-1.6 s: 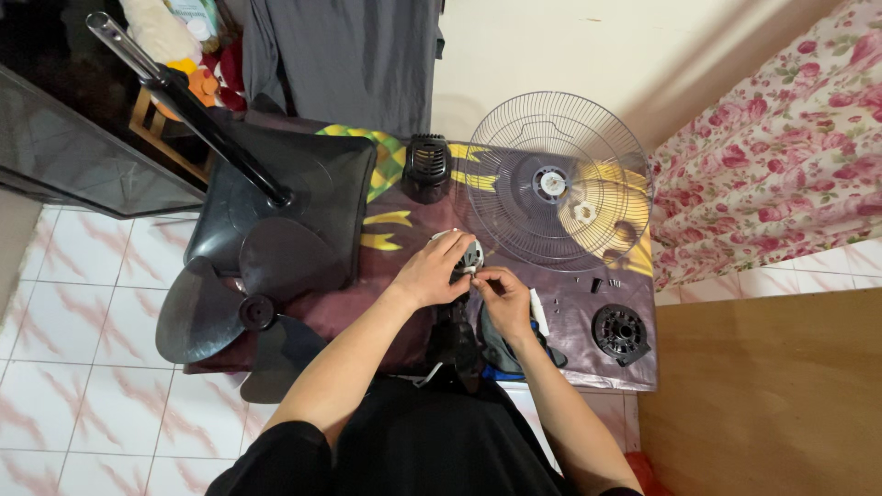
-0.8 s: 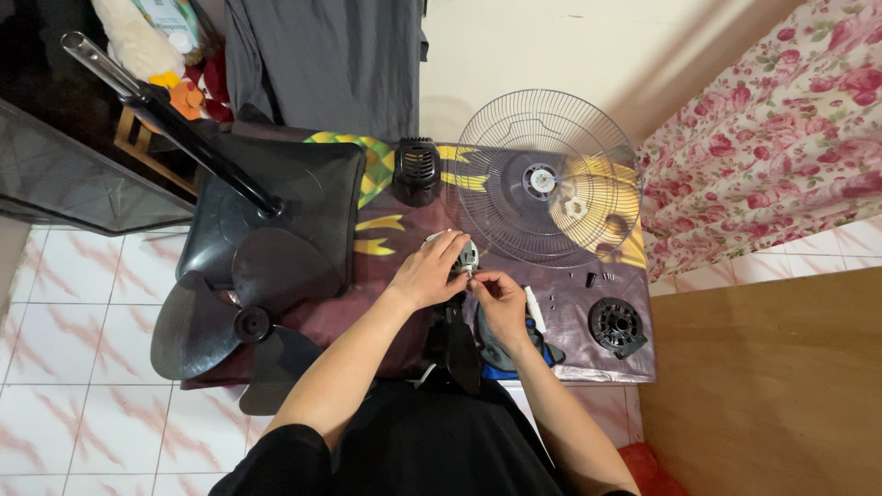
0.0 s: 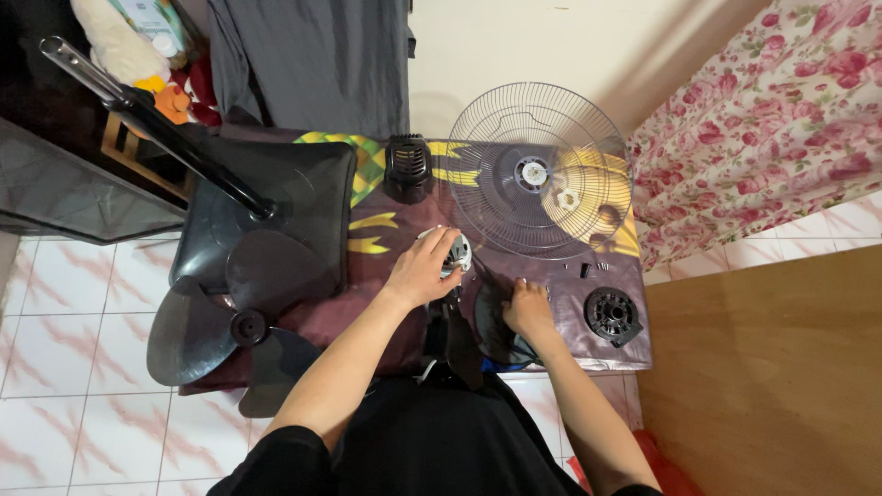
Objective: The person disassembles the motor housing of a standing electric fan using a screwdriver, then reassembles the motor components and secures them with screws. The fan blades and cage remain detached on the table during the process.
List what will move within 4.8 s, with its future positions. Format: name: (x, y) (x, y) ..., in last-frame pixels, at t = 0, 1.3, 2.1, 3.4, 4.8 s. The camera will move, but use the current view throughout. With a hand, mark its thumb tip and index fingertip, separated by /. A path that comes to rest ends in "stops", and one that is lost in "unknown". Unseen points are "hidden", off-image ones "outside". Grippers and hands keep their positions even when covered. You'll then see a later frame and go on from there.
long dark-handled screwdriver: hidden (525, 328) (521, 325) (540, 300) (552, 288)
left hand: (458, 271)/(456, 231) (448, 258)/(437, 224) (446, 257)/(430, 223) (454, 256)/(429, 224) (463, 252)/(435, 221)
right hand: (506, 303)/(517, 280) (534, 348)/(540, 339) (529, 345)/(537, 332) (566, 326)/(584, 308) (583, 306)/(597, 293)

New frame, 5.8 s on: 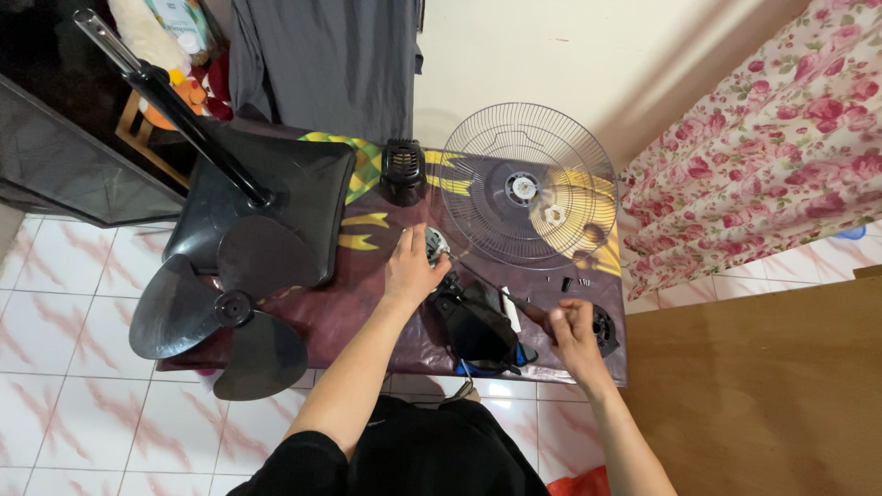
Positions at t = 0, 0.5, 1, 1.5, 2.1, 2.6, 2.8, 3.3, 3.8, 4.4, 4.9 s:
silver fan motor with black neck housing: (436, 255) (434, 254) (432, 254) (435, 253) (432, 254) (434, 255) (433, 253) (437, 257) (432, 262) (421, 265) (413, 267)
long dark-handled screwdriver: (521, 303) (521, 301) (520, 303) (520, 304) (515, 304) (511, 310) (507, 314) (513, 315) (507, 296) (481, 281) (481, 281)
left hand: (443, 255)/(420, 223) (443, 256)/(420, 223) (441, 256)/(416, 224) (443, 255)/(419, 222) (441, 257)/(418, 223) (442, 259)/(420, 225) (441, 258)/(420, 225) (442, 264)/(429, 230) (433, 275)/(431, 232) (420, 279)/(417, 237) (421, 281)/(408, 239)
right hand: (555, 317)/(565, 308) (555, 317)/(566, 310) (537, 325)/(554, 309) (534, 331)/(553, 315) (528, 331)/(537, 319) (522, 335)/(533, 325) (517, 328)/(521, 324) (528, 331)/(529, 329) (514, 314)/(526, 307) (437, 291)/(447, 269) (428, 282)/(430, 263)

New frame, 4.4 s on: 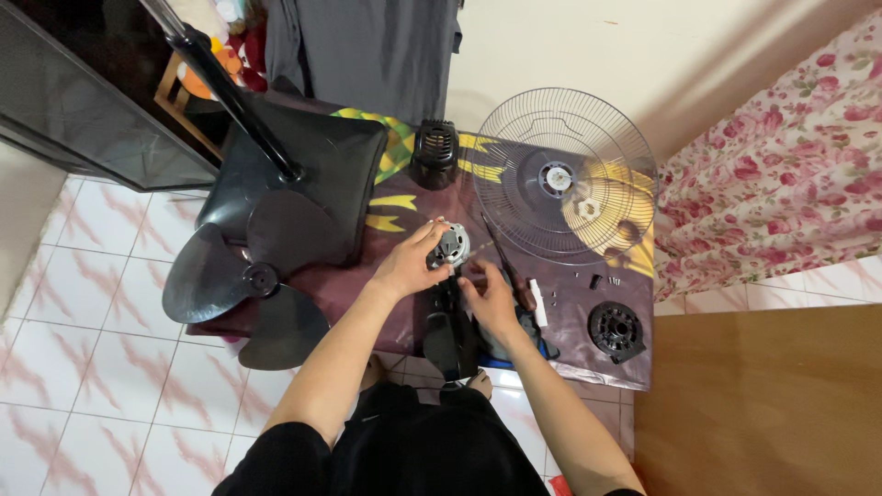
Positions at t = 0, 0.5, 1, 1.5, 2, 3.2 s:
left hand: (447, 268)/(447, 225) (448, 270)/(438, 226) (455, 273)/(450, 233) (469, 274)/(471, 235) stops
right hand: (463, 280)/(474, 259) (454, 271)/(458, 252) (472, 273)/(472, 252) (552, 292)/(552, 286) (557, 306)/(563, 301) (526, 280)/(525, 277)

